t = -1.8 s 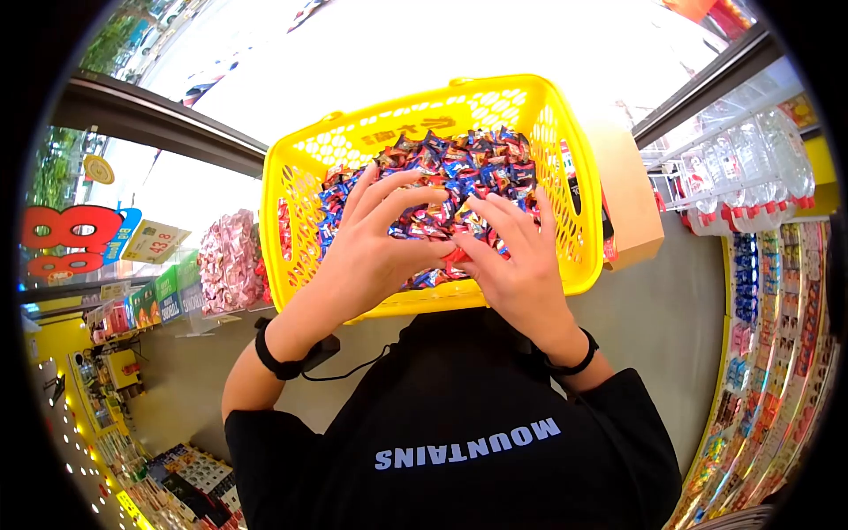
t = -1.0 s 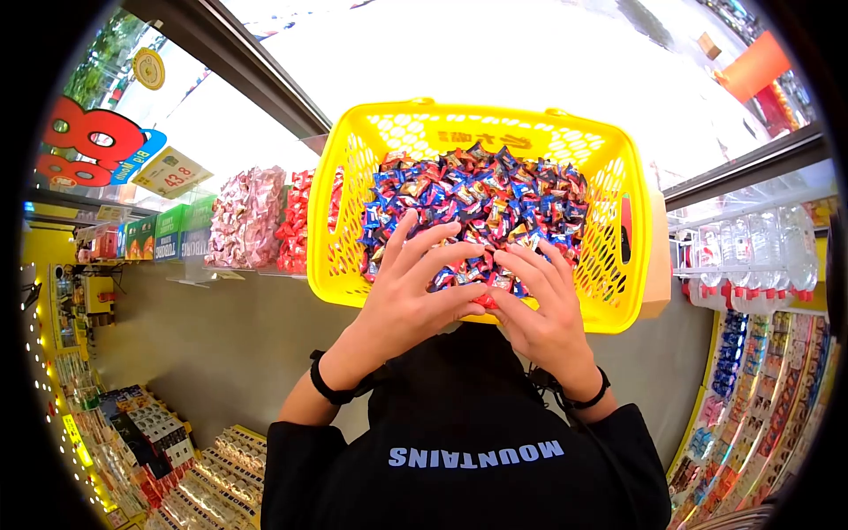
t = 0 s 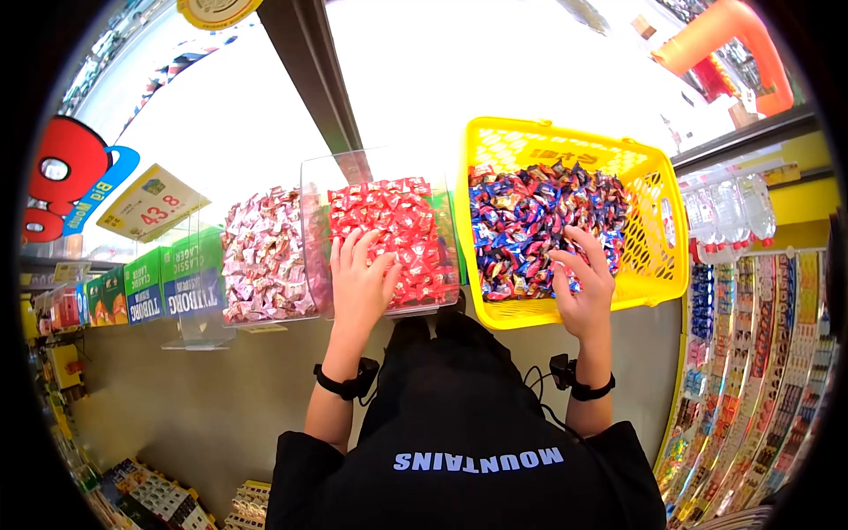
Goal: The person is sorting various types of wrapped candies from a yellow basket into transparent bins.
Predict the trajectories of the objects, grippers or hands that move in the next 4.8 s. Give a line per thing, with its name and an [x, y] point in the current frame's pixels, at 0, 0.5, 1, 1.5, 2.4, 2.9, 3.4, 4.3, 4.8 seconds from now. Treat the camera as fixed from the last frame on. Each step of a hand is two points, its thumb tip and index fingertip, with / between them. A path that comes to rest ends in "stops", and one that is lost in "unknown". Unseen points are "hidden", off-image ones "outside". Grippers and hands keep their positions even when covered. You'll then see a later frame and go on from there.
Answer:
left hand: [395, 266]/[389, 257] [503, 269]/[517, 237] [618, 267]/[629, 243] [644, 234]/[658, 213] [534, 270]/[541, 240] [390, 309]/[379, 286] [318, 294]/[298, 270] [203, 319]/[179, 316] [212, 318]/[210, 319]
right hand: [558, 267]/[555, 255] [568, 281]/[573, 266] [670, 260]/[677, 249] [670, 256]/[676, 246] [662, 261]/[666, 250] [601, 296]/[604, 282] [404, 347]/[396, 331] [368, 312]/[370, 307] [367, 313]/[367, 306]

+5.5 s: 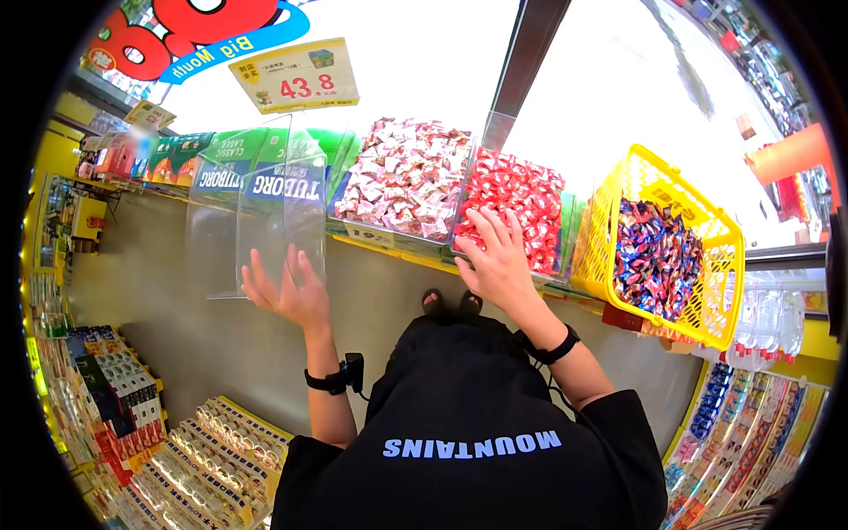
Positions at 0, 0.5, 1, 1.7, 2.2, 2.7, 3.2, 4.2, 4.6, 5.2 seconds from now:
clear plastic bin: [260, 212] [300, 248] [456, 170] [519, 221] [534, 202] [542, 192] [545, 186] [543, 182] [546, 182] [535, 187]
left hand: [300, 254]/[292, 247] [337, 276]/[326, 267] [484, 283]/[491, 271] [485, 307]/[483, 272] [524, 272]/[513, 260] [533, 260]/[522, 251] [533, 252]/[523, 252] [528, 251]/[525, 245] [533, 251]/[529, 241] [495, 274]/[510, 266]
right hand: [461, 261]/[462, 242] [404, 262]/[404, 220] [526, 251]/[526, 230] [602, 248]/[606, 251] [614, 271]/[610, 262] [589, 271]/[593, 269] [605, 271]/[600, 264] [596, 265]/[594, 260] [592, 263]/[591, 260] [564, 254]/[567, 255]

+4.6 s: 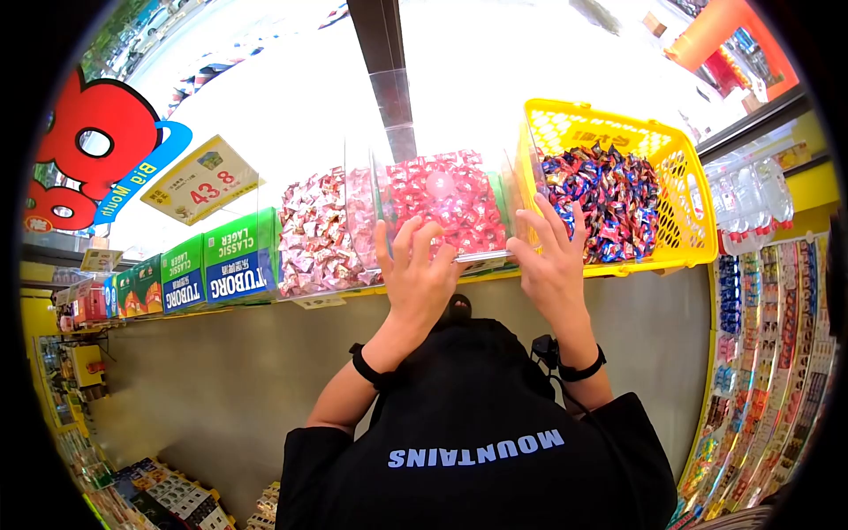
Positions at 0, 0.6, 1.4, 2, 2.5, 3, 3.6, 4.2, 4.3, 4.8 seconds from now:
clear plastic bin: [443, 189] [434, 201] [428, 189] [426, 208] [438, 210] [439, 201] [437, 197] [450, 198] [453, 200] [457, 208]
left hand: [460, 261]/[448, 256] [435, 296]/[443, 286] [397, 278]/[399, 272] [390, 284]/[386, 280] [411, 267]/[404, 261] [415, 267]/[407, 266] [432, 265]/[430, 260] [452, 272]/[450, 258] [453, 269]/[450, 257] [461, 281]/[468, 257]
right hand: [522, 248]/[518, 247] [487, 254]/[491, 254] [487, 242]/[491, 243] [492, 241]/[495, 238] [489, 256]/[483, 248] [489, 257]/[485, 254] [451, 271]/[453, 230] [499, 284]/[496, 254] [533, 281]/[534, 253] [642, 256]/[648, 233]

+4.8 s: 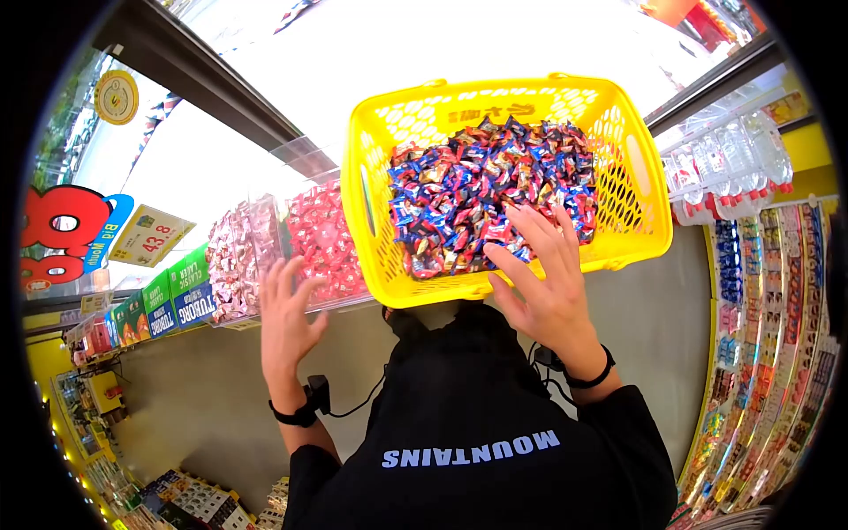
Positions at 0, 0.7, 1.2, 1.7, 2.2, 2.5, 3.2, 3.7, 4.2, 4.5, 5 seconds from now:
blue wrapped candy: hidden hidden hidden [466, 264] [466, 267] [474, 265] [313, 238] [320, 217] stops
left hand: [316, 310]/[314, 289] [420, 244]/[414, 204] [419, 247]/[415, 214] [464, 273]/[462, 254] [463, 269]/[465, 258] [472, 277]/[474, 252] [305, 252]/[293, 237] [313, 253]/[298, 212] [351, 250]/[335, 207] [420, 247]/[421, 201] [416, 150]/[424, 123]
right hand: [501, 274]/[492, 248] [527, 197]/[512, 167] [511, 194]/[505, 183] [480, 274]/[482, 257] [492, 270]/[495, 253] [499, 262]/[508, 246] [480, 227]/[486, 210] [494, 218]/[501, 203] [482, 236]/[483, 219] [545, 219]/[548, 202] [535, 232]/[539, 213]

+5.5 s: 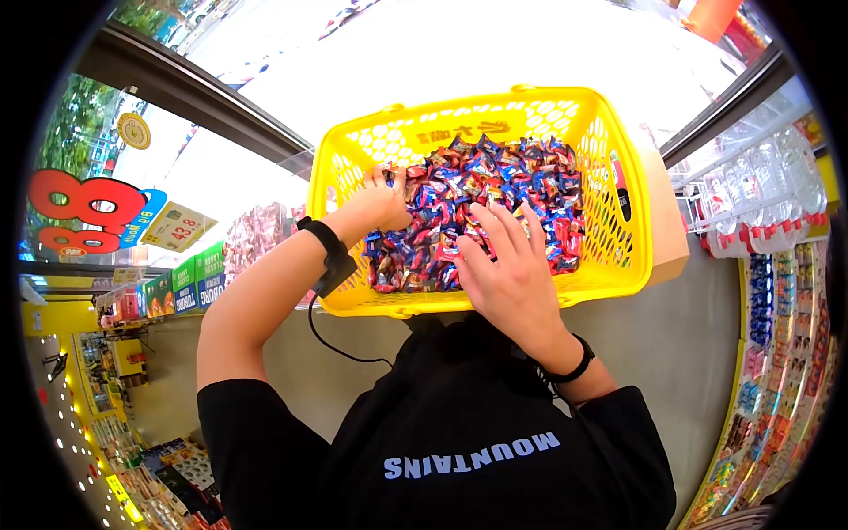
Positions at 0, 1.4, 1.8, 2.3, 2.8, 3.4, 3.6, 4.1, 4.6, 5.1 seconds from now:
blue wrapped candy: hidden hidden [436, 258] [361, 283] [294, 249] [319, 256] [314, 249] stops
left hand: [403, 216]/[398, 165] [471, 199]/[464, 187] [417, 264]/[417, 253] [347, 296]/[343, 279] [296, 253]/[287, 246] [312, 263]/[305, 254] [304, 254]/[294, 240] [363, 260]/[350, 225] [375, 260]/[368, 234] [381, 266]/[369, 230]
right hand: [462, 261]/[465, 243] [461, 262]/[468, 246] [453, 270]/[461, 240] [371, 291]/[370, 282] [356, 275]/[354, 256] [363, 264]/[365, 249] [363, 260]/[365, 246] [442, 254]/[439, 227] [504, 189]/[500, 179] [420, 221]/[428, 206]

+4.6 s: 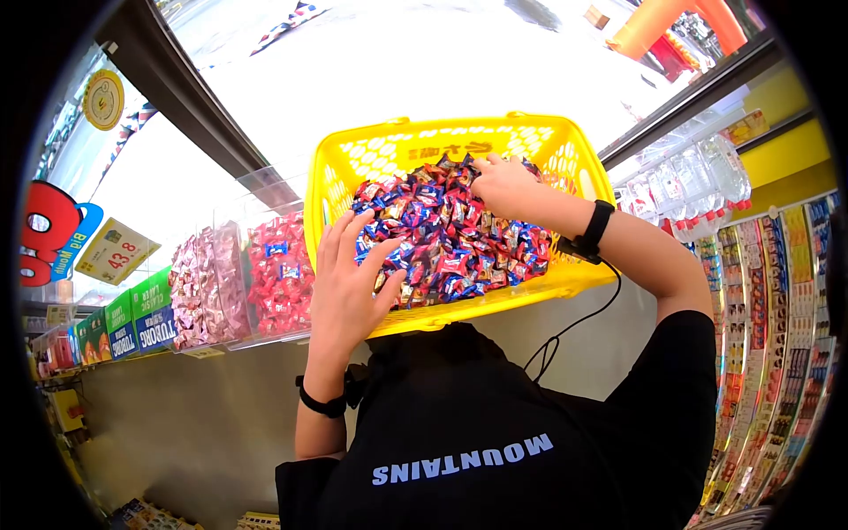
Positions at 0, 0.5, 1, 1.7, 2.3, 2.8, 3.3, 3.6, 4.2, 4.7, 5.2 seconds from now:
blue wrapped candy: [276, 248] [276, 248] [276, 248] [276, 248] [276, 248] [276, 248] [276, 248] [276, 248] [276, 243] [278, 229] [279, 229]
dark brown wrapped candy: hidden [446, 225] [415, 271] [418, 272] [273, 231] [265, 221] [252, 222] [246, 220] stops
left hand: [397, 273]/[393, 246] [407, 279]/[398, 241] [403, 284]/[402, 262] [408, 286]/[402, 265] [267, 242]/[260, 229] [273, 248]/[257, 220] [284, 246]/[253, 224] [281, 239]/[247, 219] [276, 257]/[260, 242] [267, 253]/[251, 218] [267, 251]/[247, 218]
right hand: [490, 203]/[484, 195] [458, 230]/[464, 217] [434, 279]/[434, 262] [431, 284]/[430, 257] [427, 278]/[414, 228] stops

